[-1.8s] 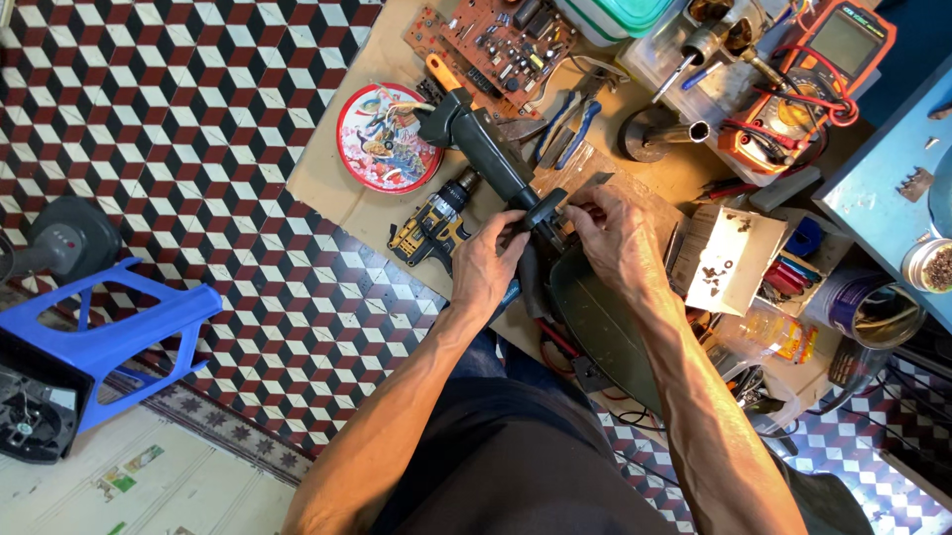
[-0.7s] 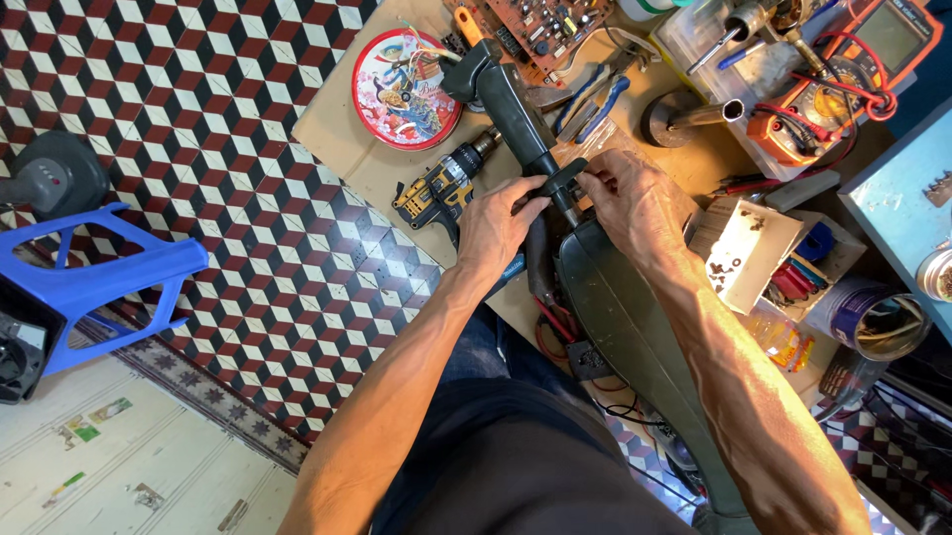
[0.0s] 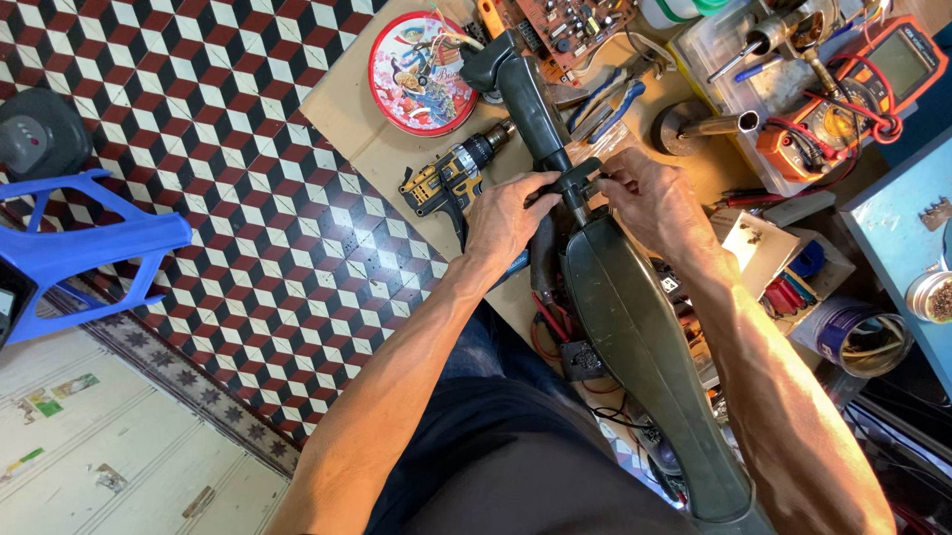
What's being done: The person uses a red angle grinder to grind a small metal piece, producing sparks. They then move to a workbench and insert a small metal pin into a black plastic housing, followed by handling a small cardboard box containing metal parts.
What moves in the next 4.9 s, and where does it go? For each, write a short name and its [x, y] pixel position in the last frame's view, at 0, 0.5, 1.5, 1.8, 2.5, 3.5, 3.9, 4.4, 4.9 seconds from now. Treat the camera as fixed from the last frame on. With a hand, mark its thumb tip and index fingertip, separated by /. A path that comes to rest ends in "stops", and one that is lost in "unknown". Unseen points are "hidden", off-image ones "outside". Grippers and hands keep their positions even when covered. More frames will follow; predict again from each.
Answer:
small metal pin: [592, 186] [592, 179] hidden hidden [665, 172] [910, 291] [936, 316] [924, 328] [894, 329]
left hand: [557, 202]/[557, 176] [558, 201]/[558, 175] [556, 199]/[555, 175] [558, 198]/[555, 174] [580, 209]/[568, 180] [892, 307]/[896, 296] [910, 319]/[919, 305] [912, 310]/[914, 312] [905, 303]/[892, 314]
right hand: [602, 184]/[607, 167] [599, 180]/[607, 177] [600, 173]/[613, 174] [599, 168]/[614, 179] [690, 163]/[655, 207] [926, 345]/[915, 319] [929, 346]/[936, 340] [908, 349]/[927, 348] [906, 362]/[876, 337]

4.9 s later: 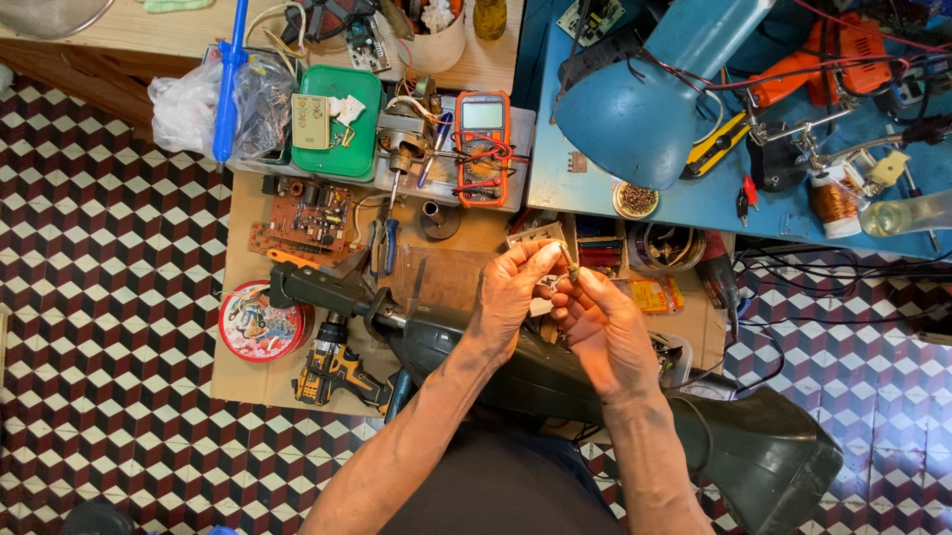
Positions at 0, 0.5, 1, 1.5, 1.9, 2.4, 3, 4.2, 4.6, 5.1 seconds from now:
left hand: [550, 250]/[561, 256] [514, 245]/[524, 259] [547, 278]/[553, 271] [559, 271]/[571, 264] [558, 271]/[569, 270] [562, 268]/[572, 267] [540, 260]/[548, 264] [448, 295]/[457, 274] [472, 290]/[493, 262] [478, 294]/[514, 286]
right hand: [593, 276]/[576, 272] [585, 283]/[585, 275] [582, 288]/[597, 274] [582, 290]/[596, 274] [578, 287]/[593, 276] [577, 288]/[594, 278] [600, 287]/[586, 284] [534, 283]/[542, 267] [509, 247]/[485, 257] [487, 322]/[494, 284]

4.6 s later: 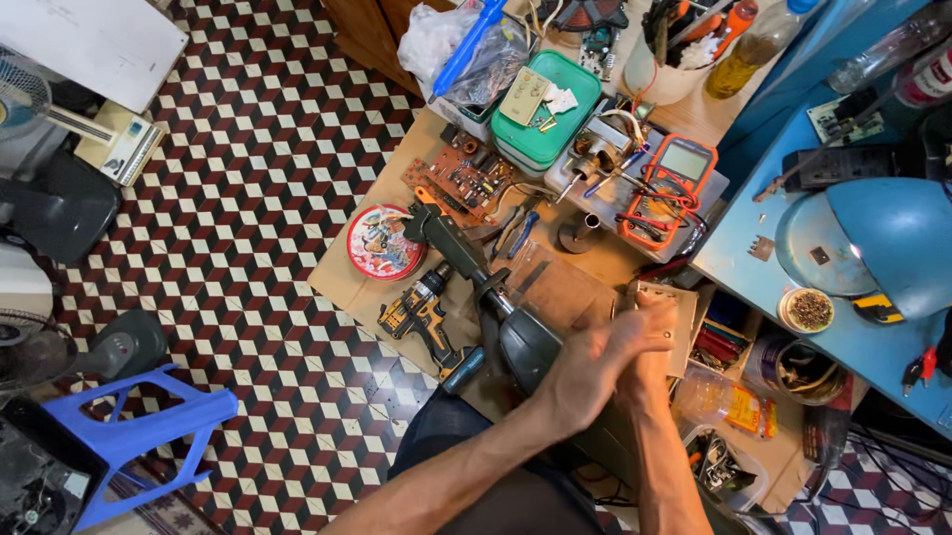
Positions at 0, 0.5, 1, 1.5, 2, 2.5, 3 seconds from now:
left hand: [620, 315]/[638, 299] [607, 321]/[634, 330] [571, 336]/[556, 366] [599, 389]/[600, 395] [641, 463]/[615, 385] [717, 445]/[705, 334] [733, 455]/[721, 323]
right hand: [653, 294]/[616, 290] [616, 351]/[631, 320] [649, 402]/[623, 412] [633, 445]/[688, 421] [665, 488]/[711, 457] [801, 510]/[915, 441] [789, 484]/[927, 417]

